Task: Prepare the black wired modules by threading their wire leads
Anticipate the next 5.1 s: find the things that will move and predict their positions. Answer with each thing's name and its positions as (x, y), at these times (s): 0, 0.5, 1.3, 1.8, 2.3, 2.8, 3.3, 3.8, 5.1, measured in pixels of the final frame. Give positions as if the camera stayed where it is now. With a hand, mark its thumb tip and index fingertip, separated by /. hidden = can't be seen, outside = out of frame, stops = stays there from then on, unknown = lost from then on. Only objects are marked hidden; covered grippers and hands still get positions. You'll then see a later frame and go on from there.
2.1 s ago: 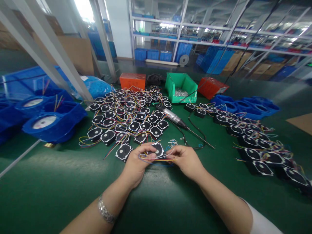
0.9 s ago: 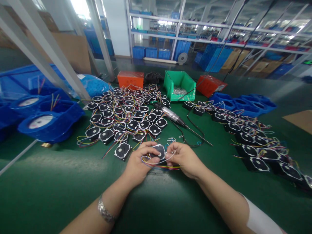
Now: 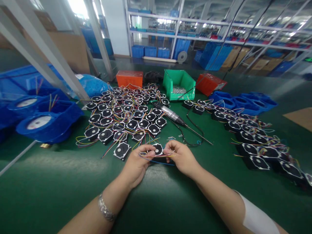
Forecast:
black module with coloured wire leads: (157, 150) (158, 150) (158, 157) (156, 155) (157, 169) (157, 168) (156, 166) (157, 165) (159, 170)
left hand: (156, 151)/(154, 149) (154, 151)/(153, 149) (158, 158)/(156, 147) (156, 156)/(153, 147) (162, 162)/(157, 155) (162, 161)/(157, 155) (159, 157)/(154, 153) (157, 154)/(154, 156) (165, 168)/(160, 156)
right hand: (163, 150)/(166, 152) (164, 152)/(163, 155) (164, 148)/(164, 150) (170, 144)/(166, 142) (168, 148)/(163, 146) (162, 152)/(161, 155) (165, 157)/(156, 153) (183, 137)/(180, 135) (166, 155)/(166, 157)

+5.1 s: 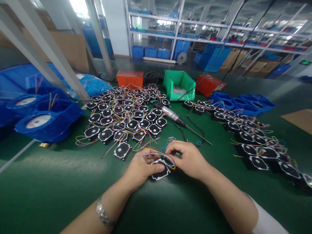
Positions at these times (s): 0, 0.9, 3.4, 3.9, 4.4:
black module with coloured wire leads: (160, 170) (155, 163) (162, 167) hidden hidden
blue water meter with white dial: (48, 121) (48, 121) hidden (162, 171) (160, 191)
left hand: (166, 167)/(161, 156) (158, 152)/(150, 160) unknown
right hand: (167, 155)/(166, 157) (169, 144)/(168, 145) (160, 181)/(155, 176) unknown

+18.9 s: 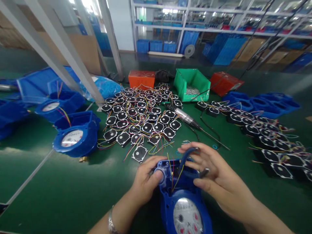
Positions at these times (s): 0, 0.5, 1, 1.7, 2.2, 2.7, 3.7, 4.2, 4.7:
black module with coloured wire leads: (197, 174) (197, 174) (197, 174) (197, 174) (209, 166) (195, 189) (187, 178) (184, 177) (180, 177)
blue water meter with white dial: (183, 198) (183, 200) (183, 201) (182, 204) stops
blue-handled cutting pliers: (189, 165) (188, 166) (193, 166) (236, 164) stops
left hand: (162, 170)/(167, 161) (161, 168)/(168, 161) (161, 169)/(168, 161) (183, 181)/(177, 161) (178, 193)/(186, 191) (184, 207)/(176, 201) (160, 185)/(156, 180) (159, 186)/(157, 182) (168, 160)/(165, 150)
right hand: (195, 174)/(192, 145) (190, 176)/(189, 147) (200, 176)/(202, 146) (204, 174)/(208, 157) (210, 172)/(211, 159) (209, 202)/(199, 192) (197, 188)/(186, 179) (192, 185)/(183, 178) (187, 166)/(184, 148)

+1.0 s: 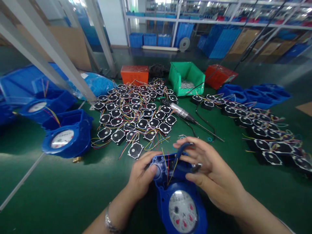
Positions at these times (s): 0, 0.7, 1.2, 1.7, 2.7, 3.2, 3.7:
black module with coloured wire leads: (193, 167) (193, 167) (204, 158) (189, 182) (182, 171) (179, 170) (175, 171)
blue-handled cutting pliers: (185, 159) (229, 155) stops
left hand: (156, 164)/(163, 156) (178, 174)/(172, 155) (172, 186)/(180, 184) (177, 199)/(170, 195) (154, 180)/(151, 175) (153, 181)/(152, 177) (161, 155)/(159, 145)
right hand: (193, 168)/(194, 138) (199, 166)/(203, 150) (205, 164)/(206, 152) (202, 193)/(192, 184) (191, 180)/(179, 172) (186, 178)/(177, 172) (182, 159)/(179, 142)

